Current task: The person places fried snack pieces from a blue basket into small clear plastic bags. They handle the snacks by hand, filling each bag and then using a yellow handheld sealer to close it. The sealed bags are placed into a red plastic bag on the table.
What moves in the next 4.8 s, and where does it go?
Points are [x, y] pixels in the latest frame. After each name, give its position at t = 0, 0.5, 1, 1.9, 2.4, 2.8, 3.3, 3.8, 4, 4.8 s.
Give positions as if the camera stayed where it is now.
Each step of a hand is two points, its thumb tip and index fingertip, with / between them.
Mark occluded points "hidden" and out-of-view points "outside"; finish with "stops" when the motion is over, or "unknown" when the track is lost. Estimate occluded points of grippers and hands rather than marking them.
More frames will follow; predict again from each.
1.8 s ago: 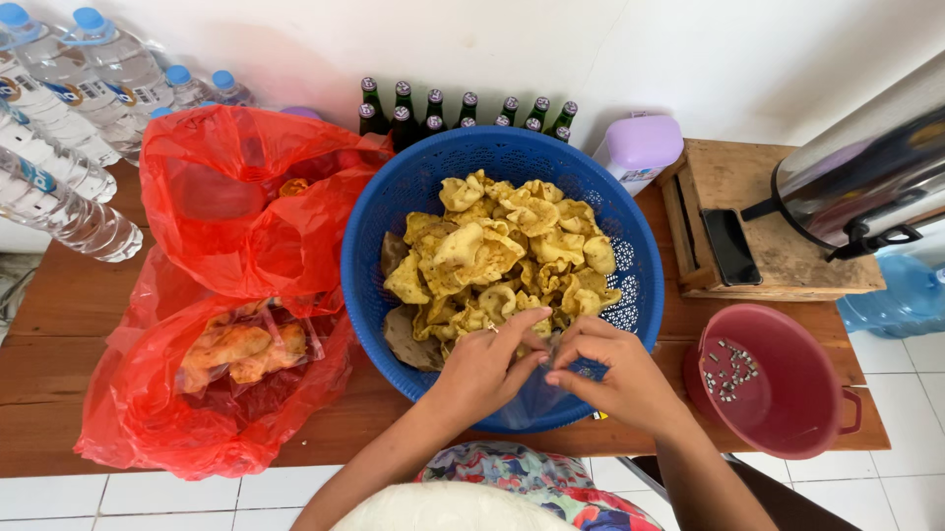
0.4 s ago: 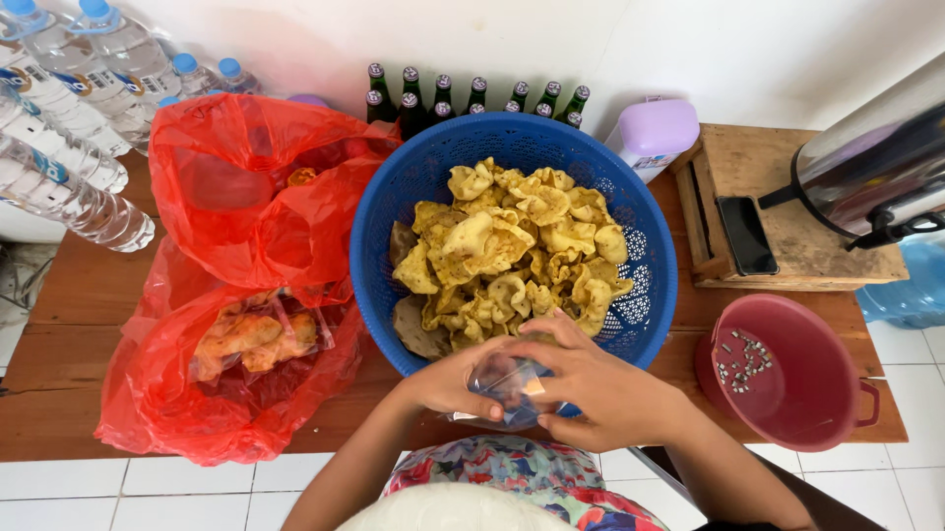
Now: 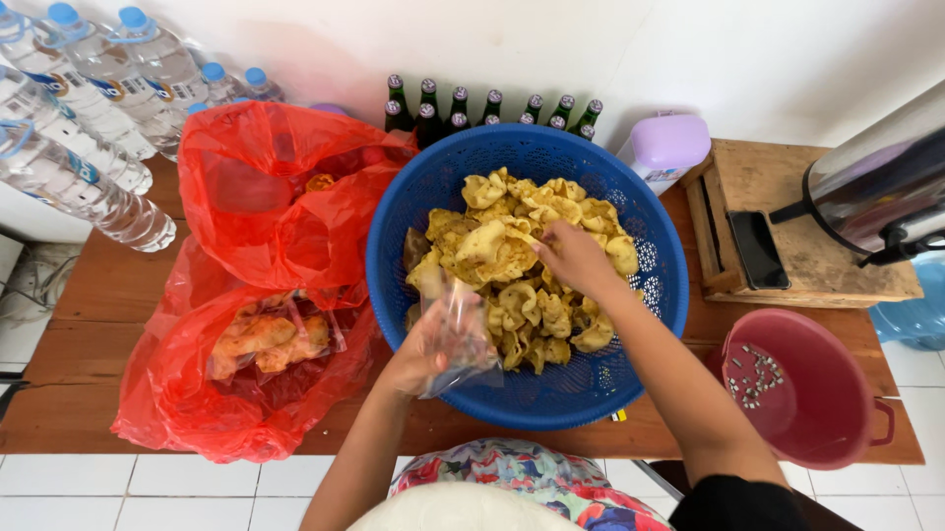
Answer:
small clear plastic bag: [459, 342] [439, 335] [504, 356] [515, 385] [517, 389] [516, 412] [508, 386] [516, 370] [518, 375] [522, 395]
large yellow fried cracker: [502, 249] [551, 228] [575, 237] [577, 292] [546, 322] [529, 348] [529, 332] [520, 303] [519, 305] [527, 329]
left hand: [442, 356]/[462, 290] [416, 339]/[454, 275] [491, 359]/[530, 293] [500, 369]/[539, 309] [498, 357]/[537, 318] [509, 378]/[514, 344] [499, 327]/[503, 302] [484, 310]/[484, 291] [483, 311]/[493, 290] [489, 315]/[508, 290]
right hand: [533, 247]/[546, 242] [571, 232]/[579, 212] [613, 255]/[619, 230] [605, 294]/[610, 258] [572, 333]/[574, 295] [552, 354]/[561, 327] [550, 338]/[547, 302] [549, 334]/[556, 325] [554, 329]/[562, 328] [561, 343]/[571, 335]

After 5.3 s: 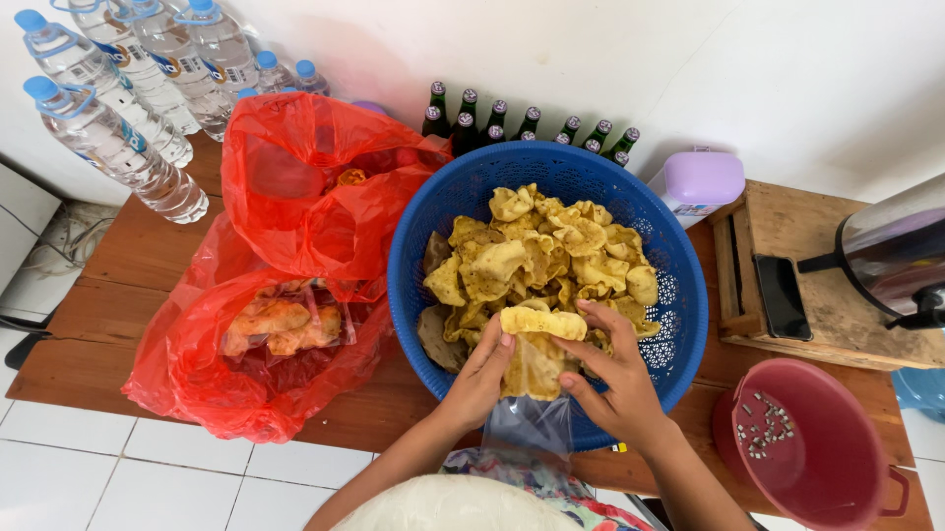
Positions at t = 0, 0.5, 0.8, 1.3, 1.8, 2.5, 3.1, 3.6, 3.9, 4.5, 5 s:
small clear plastic bag: [530, 414] [526, 420] [536, 424] [574, 441] [568, 442] [615, 442] [575, 438] [601, 423] [590, 437] [604, 436] [593, 414]
large yellow fried cracker: [537, 351] [530, 360] [531, 366] [552, 400] [556, 414] [587, 397] [577, 398] [591, 384] [561, 382] [572, 380] [571, 367]
left hand: [507, 335]/[526, 310] [506, 338]/[521, 322] [503, 339]/[524, 327] [528, 371]/[516, 368] [531, 373]/[520, 372] [534, 381]/[536, 376] [531, 358]/[528, 357] [544, 319]/[557, 316] [570, 360]/[582, 333] [575, 361]/[577, 337] [592, 369]/[584, 345]
right hand: [559, 377]/[557, 343] [553, 368]/[554, 359] [558, 367]/[559, 359] [568, 383]/[555, 373] [562, 391]/[567, 383] [588, 363]/[604, 355] [603, 377]/[614, 376] [600, 355]/[611, 348] [593, 349]/[597, 329] [598, 366]/[605, 362] [583, 361]/[584, 356]

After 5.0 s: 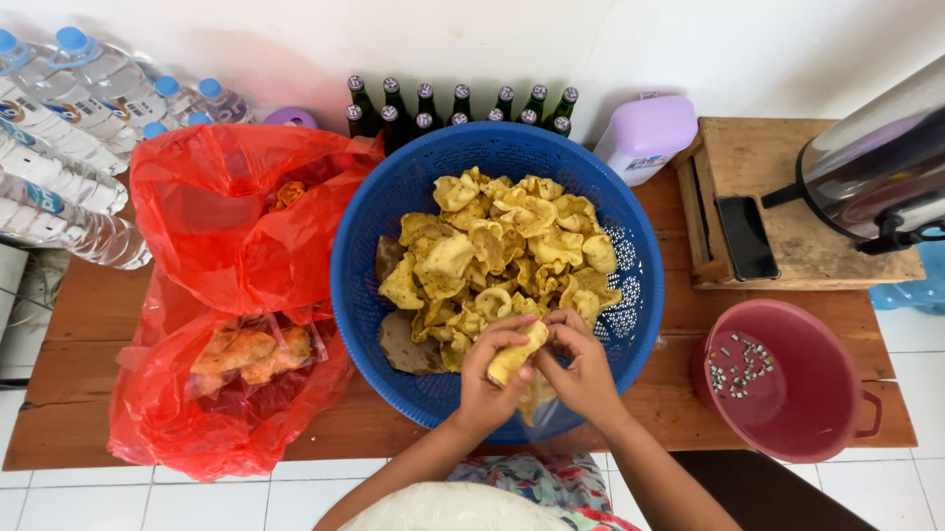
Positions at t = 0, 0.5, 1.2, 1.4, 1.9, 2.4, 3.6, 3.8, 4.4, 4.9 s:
small clear plastic bag: [546, 406] [550, 433] [561, 431] [582, 438] [555, 432] [565, 436] [583, 449] [584, 445] [580, 429] [571, 416]
large yellow fried cracker: [520, 361] [530, 377] [574, 376] [583, 376] [576, 380] [572, 388] [575, 435] [581, 432] [599, 353] [591, 347]
left hand: [534, 365]/[526, 340] [522, 322]/[517, 313] [574, 367]/[566, 346] [573, 372]/[579, 362] [574, 365]/[570, 357] [582, 384]/[577, 372] [609, 396]/[598, 380] [611, 390]/[596, 376] [584, 342]/[585, 326] [590, 393]/[579, 320]
right hand: [536, 349]/[536, 344] [558, 352]/[553, 328] [595, 352]/[588, 331] [601, 351]/[593, 332] [597, 365]/[588, 344] [598, 361]/[596, 350] [614, 383]/[617, 381] [618, 374]/[620, 372] [654, 355]/[660, 346] [619, 343]/[616, 311]

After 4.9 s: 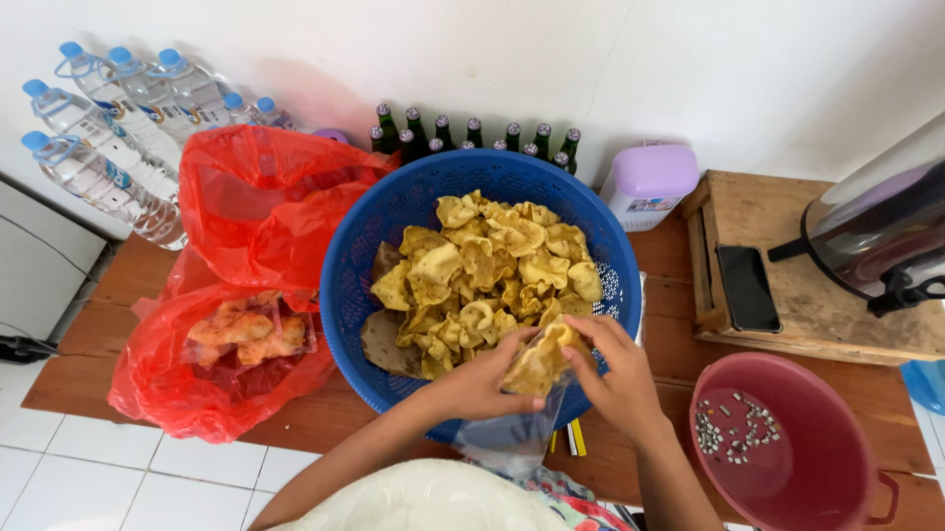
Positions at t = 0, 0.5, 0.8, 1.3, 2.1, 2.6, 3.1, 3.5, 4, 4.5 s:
small clear plastic bag: [515, 420] [501, 383] [510, 379] [508, 391] [498, 418] [521, 417] [516, 429] [514, 441] [504, 463] [514, 467]
large yellow fried cracker: [543, 354] [612, 301] [641, 287] [565, 331] [518, 327] [511, 351] [486, 364] [492, 373] [488, 386] [497, 389]
left hand: [542, 404]/[537, 330] [491, 410]/[504, 357] [493, 403]/[500, 341] [496, 408]/[510, 349] [506, 339]/[513, 325] [515, 342]/[500, 331] [496, 371]/[501, 333] [504, 377]/[508, 348] [486, 362]/[506, 351] [498, 371]/[510, 358]
right hand: [568, 350]/[566, 317] [648, 302]/[655, 289] [647, 308]/[651, 304] [577, 350]/[579, 317] [555, 349]/[544, 344] [534, 364]/[540, 368] [522, 380]/[527, 383] [525, 391]/[531, 399] [536, 418]/[529, 410] [545, 418]/[548, 412]

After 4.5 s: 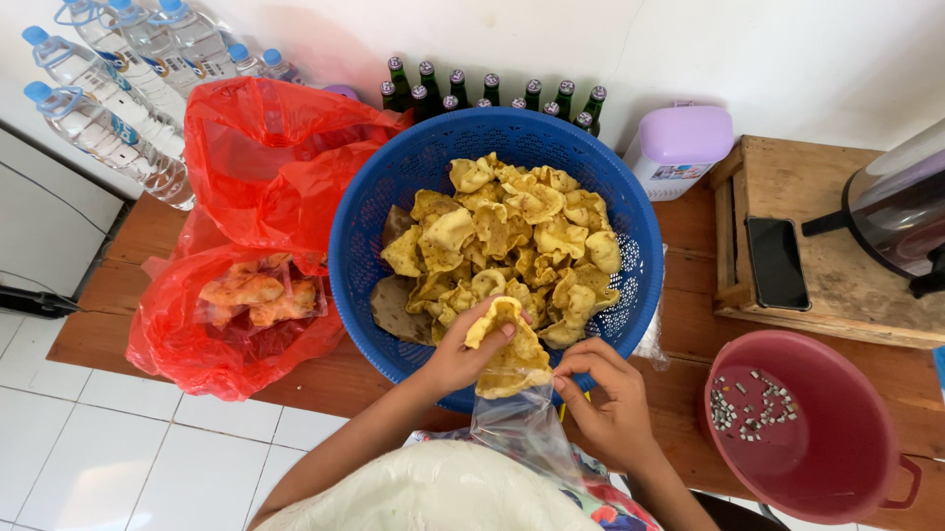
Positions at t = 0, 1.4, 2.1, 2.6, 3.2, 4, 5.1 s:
small clear plastic bag: [523, 428] [591, 404] [546, 395] [545, 402] [575, 409] [587, 408] [535, 414]
large yellow fried cracker: [508, 351] [573, 316] [560, 313] [540, 343] [565, 325] [570, 336] [527, 360]
left hand: [510, 332]/[522, 319] [520, 332]/[550, 294] [527, 314]/[512, 312] [526, 329]/[504, 333] [531, 328]/[528, 322] [541, 350]/[532, 342] [556, 284]/[552, 283]
right hand: [557, 381]/[560, 376] [610, 323]/[617, 322] [568, 336]/[563, 324] [542, 346]/[536, 338] [560, 346]/[559, 342] [580, 345]/[590, 330] [561, 338]/[531, 333]

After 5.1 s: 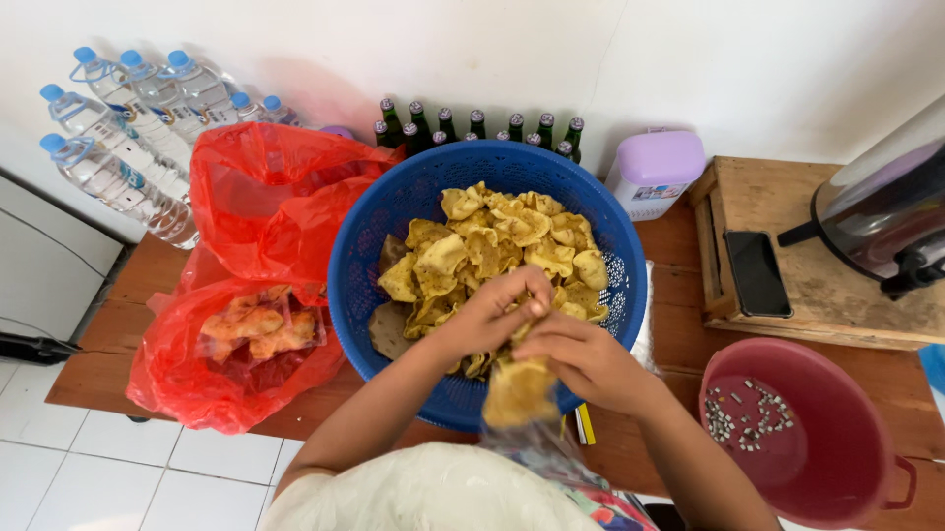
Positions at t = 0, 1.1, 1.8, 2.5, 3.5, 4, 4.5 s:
small clear plastic bag: [532, 435] [507, 394] [524, 401] [572, 415] [591, 413] [588, 411] [589, 428]
large yellow fried cracker: [521, 382] [539, 319] [534, 354] [553, 367] [578, 332] [577, 339] [587, 346]
left hand: [545, 308]/[541, 308] [519, 314]/[530, 311] [554, 327]/[574, 313] [572, 318]/[569, 309] [568, 328]/[564, 327] [573, 325]/[575, 317] [574, 342]/[578, 332]
right hand: [553, 359]/[524, 356] [554, 355]/[569, 333] [555, 372]/[557, 366] [576, 354]/[579, 351] [581, 358]/[596, 328] [578, 368]/[590, 332] [594, 351]/[613, 309]

